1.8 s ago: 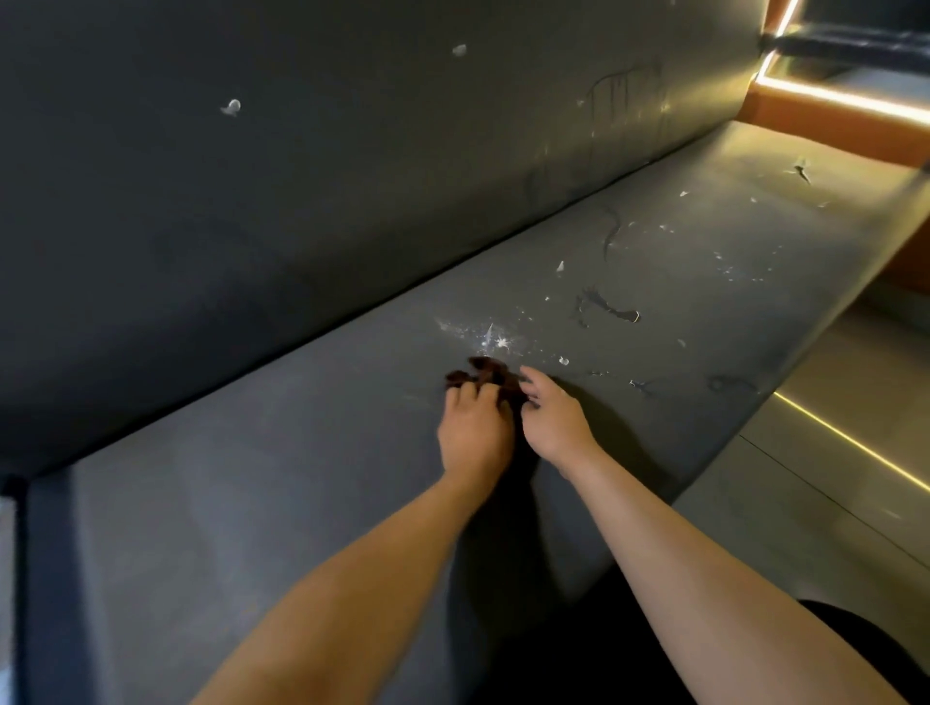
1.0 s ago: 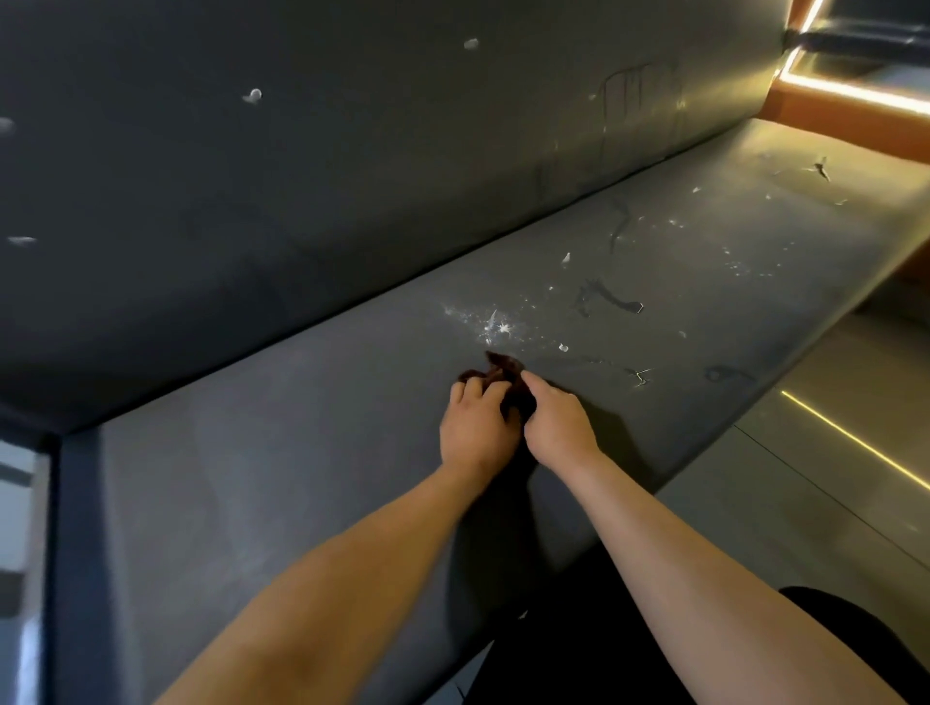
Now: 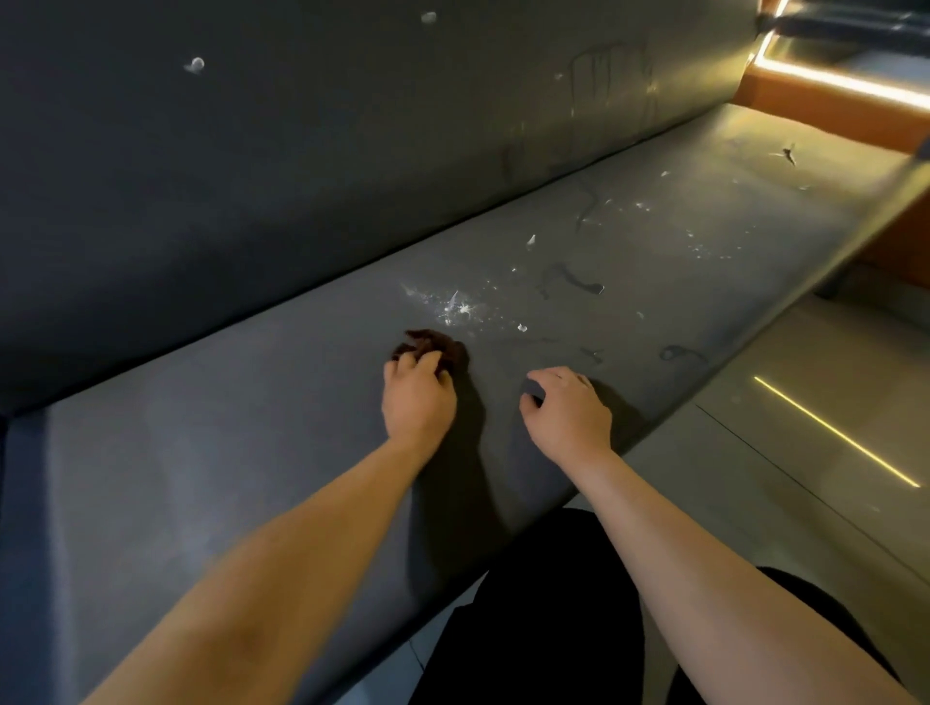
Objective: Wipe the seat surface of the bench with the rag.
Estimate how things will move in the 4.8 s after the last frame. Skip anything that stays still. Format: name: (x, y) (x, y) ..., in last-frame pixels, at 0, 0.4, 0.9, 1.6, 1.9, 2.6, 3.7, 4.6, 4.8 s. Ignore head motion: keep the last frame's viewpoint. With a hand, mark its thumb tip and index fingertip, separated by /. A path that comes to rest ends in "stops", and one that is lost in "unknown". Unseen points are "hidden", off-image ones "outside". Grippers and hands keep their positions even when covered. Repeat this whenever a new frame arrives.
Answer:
dark reddish-brown rag: (432, 349) (536, 367) (626, 371) (692, 350) (651, 358) (715, 382) (574, 326) (498, 332) (542, 314)
left hand: (440, 367)/(435, 349) (536, 386)/(535, 364) (559, 381)/(544, 351) (614, 390)/(609, 361) (632, 387)/(628, 360) (643, 402)/(634, 368) (479, 361)/(465, 338) stops
right hand: (528, 389)/(532, 367) (554, 383)/(556, 351) (653, 360)/(660, 329) (703, 370)/(699, 340) (649, 385)/(639, 359) (706, 393)/(724, 368) (586, 341)/(585, 318) (511, 335)/(501, 324) (549, 319)/(558, 306)

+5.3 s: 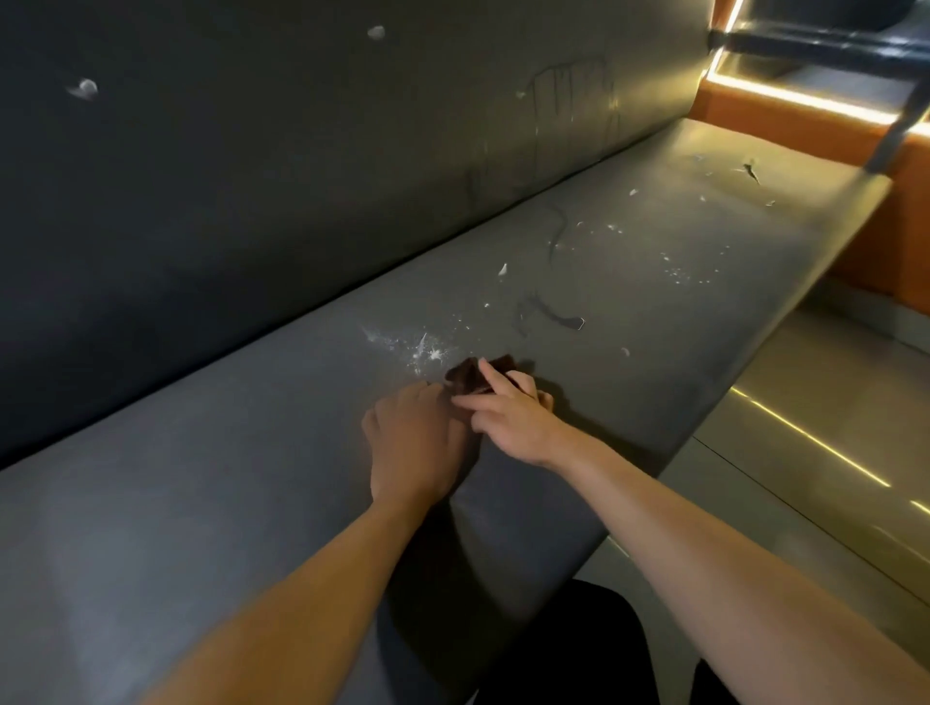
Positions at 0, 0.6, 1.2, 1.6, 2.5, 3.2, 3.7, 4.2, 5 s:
dark reddish-brown rag: (477, 376) (517, 347) (485, 386) (492, 383) (528, 397) (458, 392) (389, 360) (412, 331) (452, 379)
left hand: (452, 417)/(438, 393) (456, 416)/(439, 389) (453, 415)/(440, 387) (453, 416)/(438, 385) (450, 415)/(435, 382) (425, 400)/(426, 378) (372, 385)/(350, 351) (372, 385)/(346, 349) (419, 373)/(424, 362)
right hand: (479, 414)/(450, 397) (505, 369)/(513, 358) (475, 400)/(469, 385) (488, 394)/(490, 392) (548, 373)/(550, 360) (463, 421)/(461, 377) (387, 382)/(381, 355) (409, 354)/(404, 332) (471, 370)/(475, 334)

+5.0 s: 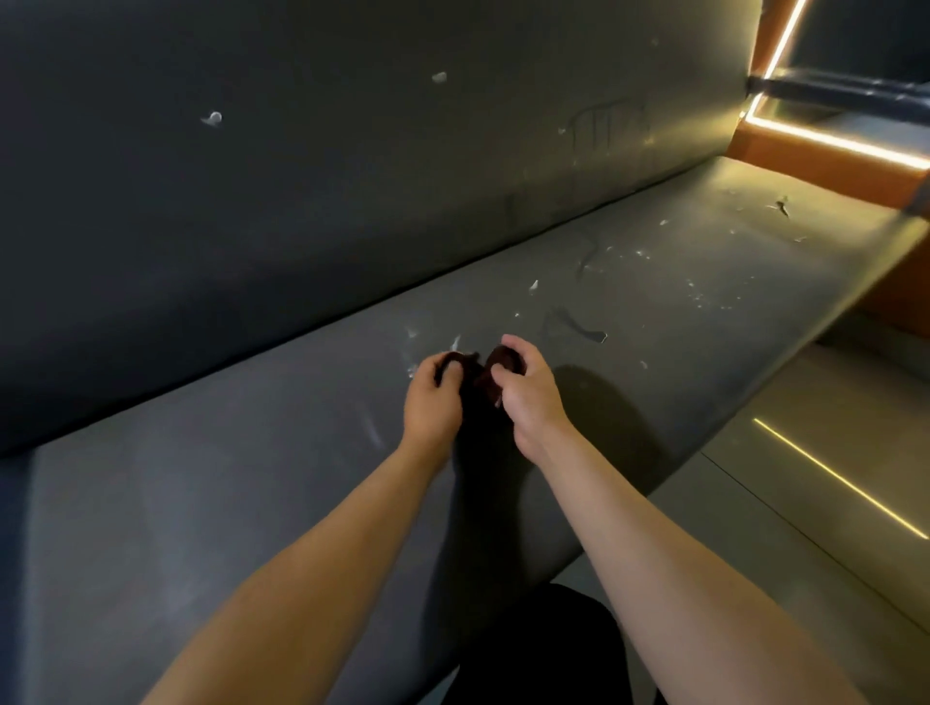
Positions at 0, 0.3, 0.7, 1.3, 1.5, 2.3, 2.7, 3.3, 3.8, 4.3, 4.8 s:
dark reddish-brown rag: (481, 372) (500, 372) (514, 384) (582, 379) (577, 381) (529, 365) (532, 356) (511, 350) (478, 351) (430, 367) (376, 316)
left hand: (453, 364)/(458, 356) (444, 334)/(450, 327) (476, 310)/(453, 290) (512, 350)/(519, 352) (525, 320)/(522, 330) (489, 302)/(479, 286) (512, 366)/(505, 353) (500, 324)/(495, 329) (449, 313)/(444, 309) (442, 378)/(432, 352) (396, 337)/(387, 313)
right hand: (498, 364)/(504, 335) (550, 350)/(542, 353) (520, 345)/(518, 342) (610, 298)/(608, 299) (604, 312)/(603, 296) (576, 347)/(560, 314) (569, 320)/(563, 311) (525, 315)/(524, 312) (496, 359)/(502, 339) (460, 359)/(438, 352) (469, 382)/(469, 359)

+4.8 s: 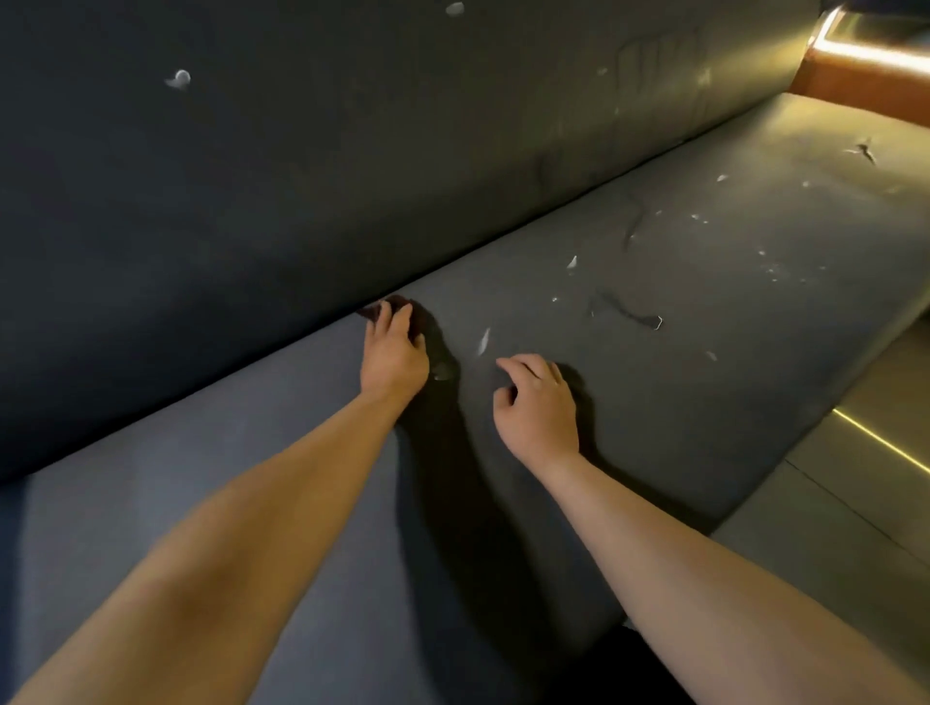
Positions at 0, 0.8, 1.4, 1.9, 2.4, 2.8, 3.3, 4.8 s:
dark reddish-brown rag: (392, 310) (413, 327) (441, 303) (422, 310) (467, 322) (503, 354) (491, 348) (532, 346)
left hand: (417, 333)/(405, 304) (427, 352)/(422, 330) (456, 326)/(454, 302) (429, 334)/(429, 313) (459, 345)/(469, 317) (503, 379)/(513, 365) (490, 373)/(496, 357) (539, 371)/(539, 349)
right hand: (504, 384)/(503, 356) (512, 386)/(509, 354) (527, 382)/(523, 347) (517, 386)/(523, 355) (518, 385)/(524, 355) (523, 384)/(522, 362) (521, 380)/(517, 362) (584, 402)/(588, 375)

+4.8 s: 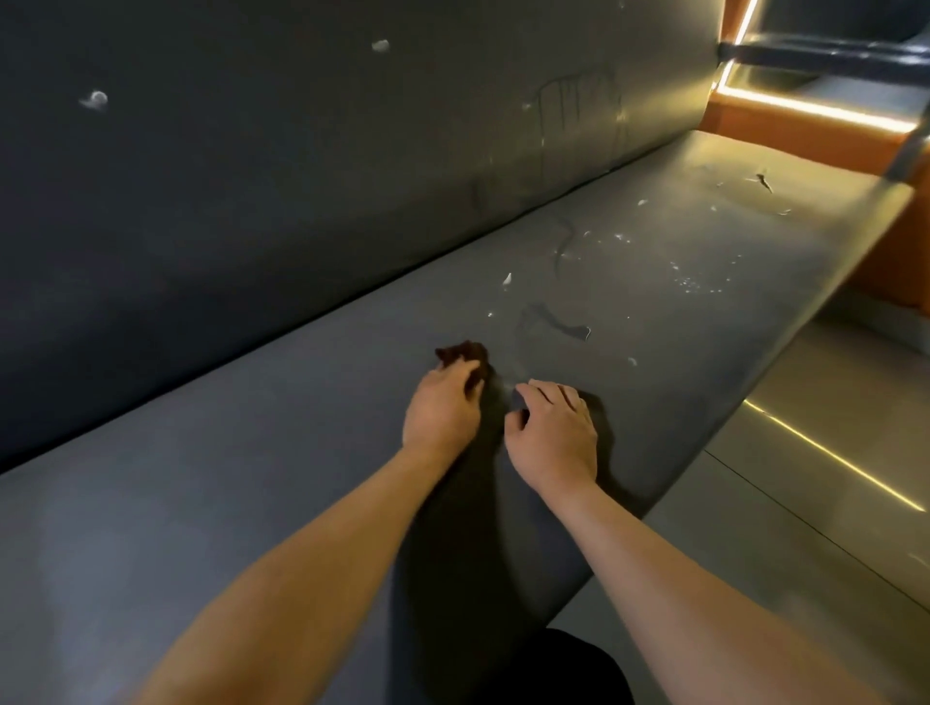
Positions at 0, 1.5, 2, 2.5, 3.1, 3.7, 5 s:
dark reddish-brown rag: (466, 358) (360, 393) (552, 404) (723, 399) (714, 344) (687, 359) (645, 374)
left hand: (473, 381)/(474, 360) (373, 420)/(373, 405) (565, 421)/(570, 416) (622, 381)/(608, 350) (607, 393)/(589, 359) (610, 395)/(592, 361) (611, 399)/(600, 371)
right hand: (515, 408)/(520, 383) (421, 429)/(414, 403) (587, 424)/(576, 408) (722, 421)/(728, 388) (687, 356)/(676, 336) (648, 365)/(644, 361) (628, 387)/(610, 371)

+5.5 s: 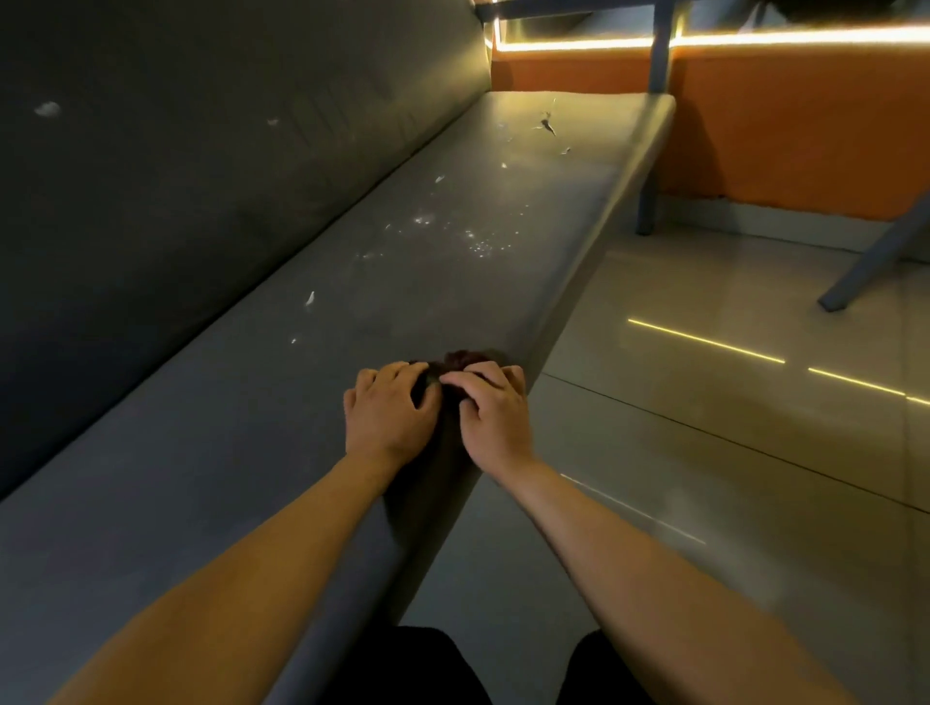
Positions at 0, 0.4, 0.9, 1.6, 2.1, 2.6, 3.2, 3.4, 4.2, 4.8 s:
dark reddish-brown rag: (462, 366) (500, 330) (466, 326) (368, 330) (388, 297) (349, 306) (346, 309) (280, 335) (380, 291) (319, 274)
left hand: (435, 383)/(421, 360) (444, 387)/(428, 359) (384, 401)/(391, 371) (306, 360)/(262, 332) (315, 363)/(267, 338) (293, 355)/(259, 323) (280, 368)/(262, 324) (268, 360)/(263, 326) (277, 366)/(265, 324) (256, 331)/(245, 304)
right hand: (477, 397)/(450, 384) (507, 359)/(484, 342) (455, 347)/(444, 324) (352, 361)/(349, 341) (366, 330)/(374, 300) (352, 326)/(362, 297) (339, 324)/(351, 304) (277, 358)/(282, 338) (375, 305)/(387, 281) (322, 289)/(328, 261)

